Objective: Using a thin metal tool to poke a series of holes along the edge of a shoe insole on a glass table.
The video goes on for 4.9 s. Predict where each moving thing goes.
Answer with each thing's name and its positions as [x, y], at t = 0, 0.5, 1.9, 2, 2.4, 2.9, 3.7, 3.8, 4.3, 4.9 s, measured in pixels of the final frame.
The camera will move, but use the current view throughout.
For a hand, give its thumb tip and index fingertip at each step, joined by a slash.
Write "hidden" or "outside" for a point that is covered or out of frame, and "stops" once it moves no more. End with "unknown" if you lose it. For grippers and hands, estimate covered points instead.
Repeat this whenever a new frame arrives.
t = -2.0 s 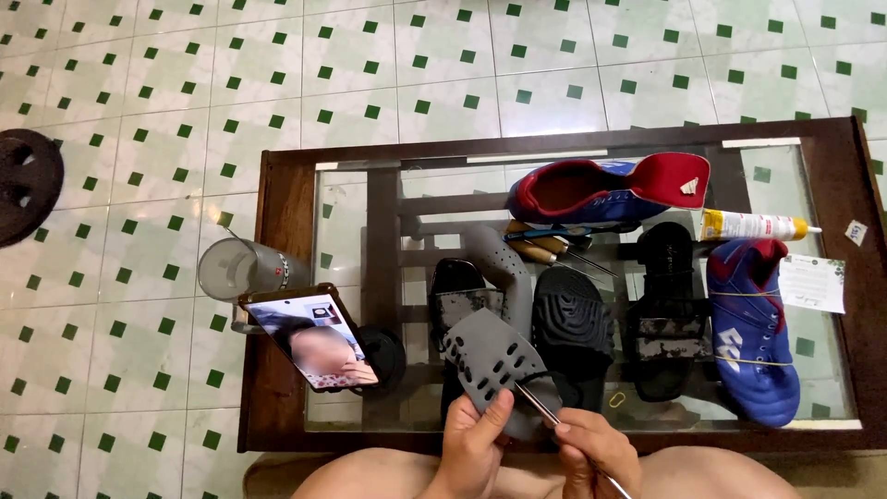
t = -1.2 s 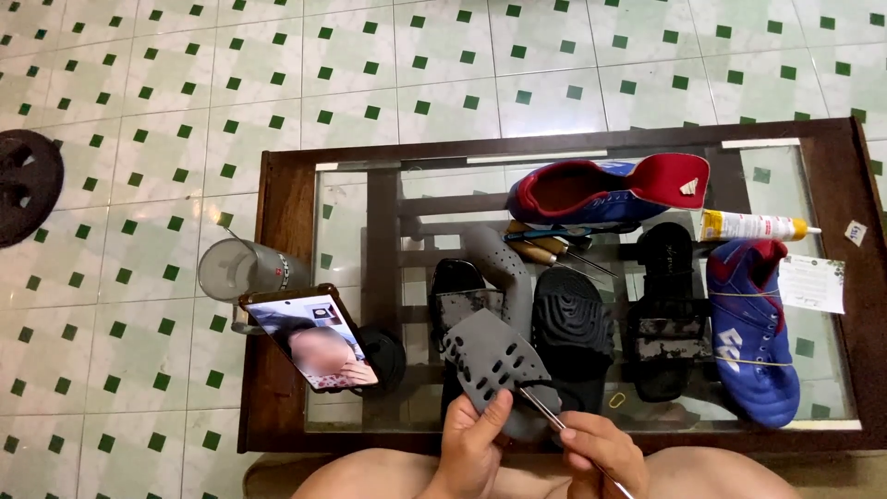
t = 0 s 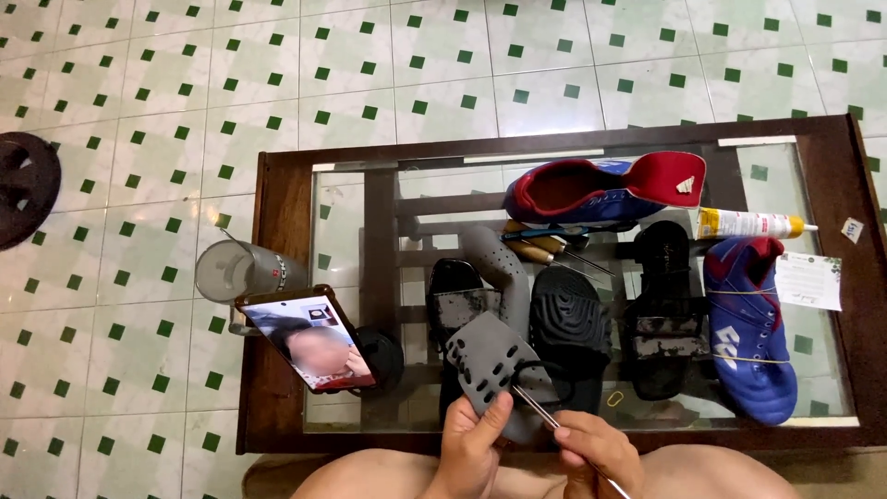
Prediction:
left hand: [506, 391]/[520, 384] [502, 389]/[515, 377] [502, 390]/[516, 379] [504, 392]/[518, 380] [503, 391]/[514, 400] [502, 389]/[515, 383] [501, 388]/[514, 376] [501, 388]/[514, 379] [501, 388]/[514, 375] [498, 387]/[507, 367]

